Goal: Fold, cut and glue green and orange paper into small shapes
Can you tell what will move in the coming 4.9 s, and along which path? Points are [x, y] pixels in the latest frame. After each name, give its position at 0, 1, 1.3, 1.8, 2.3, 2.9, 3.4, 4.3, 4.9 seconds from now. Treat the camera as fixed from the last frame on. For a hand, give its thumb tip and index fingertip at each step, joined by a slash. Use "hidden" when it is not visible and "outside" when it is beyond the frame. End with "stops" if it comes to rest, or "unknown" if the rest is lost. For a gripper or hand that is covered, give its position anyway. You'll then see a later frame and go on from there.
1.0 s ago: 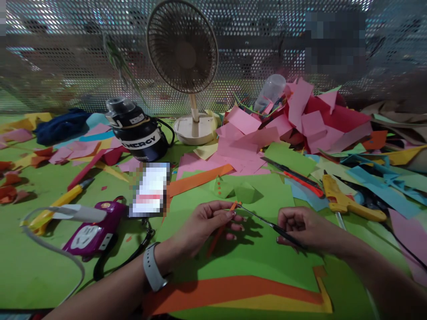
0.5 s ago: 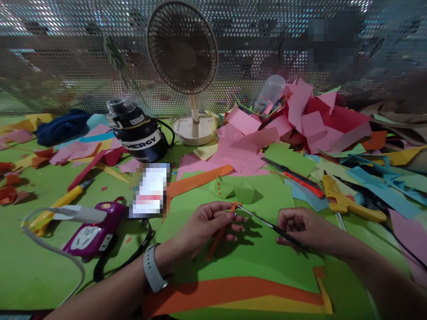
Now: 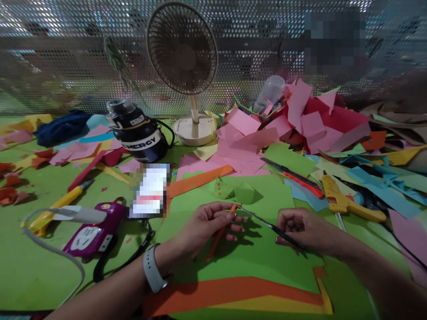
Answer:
left hand: [237, 215]/[238, 210] [237, 214]/[238, 211] [236, 213]/[238, 211] [234, 212]/[237, 207] [235, 213]/[238, 209] [236, 214]/[237, 211] [236, 213]/[238, 210] [235, 213]/[236, 196] [234, 213]/[236, 197]

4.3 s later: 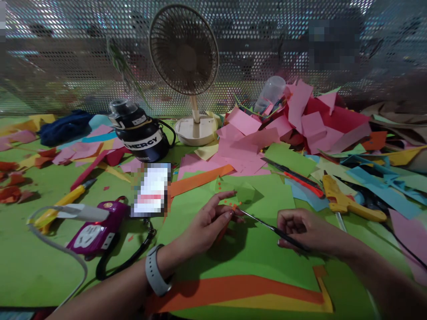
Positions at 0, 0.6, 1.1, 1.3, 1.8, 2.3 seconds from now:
black-handled scissors: [274, 229] [273, 230] [272, 229] [278, 210] [288, 210] [278, 192]
thin orange paper strip: [223, 228] [222, 231] [221, 233] [214, 224] [208, 198] [204, 180]
left hand: [236, 212]/[236, 195] [235, 212]/[237, 196] [236, 212]/[237, 196] [229, 202]/[232, 187] [194, 167]/[202, 160] [214, 177]/[217, 175]
right hand: [273, 252]/[285, 237] [272, 250]/[283, 237] [273, 249]/[285, 236] [282, 231]/[290, 225] [291, 226]/[298, 223] [286, 200]/[290, 202]

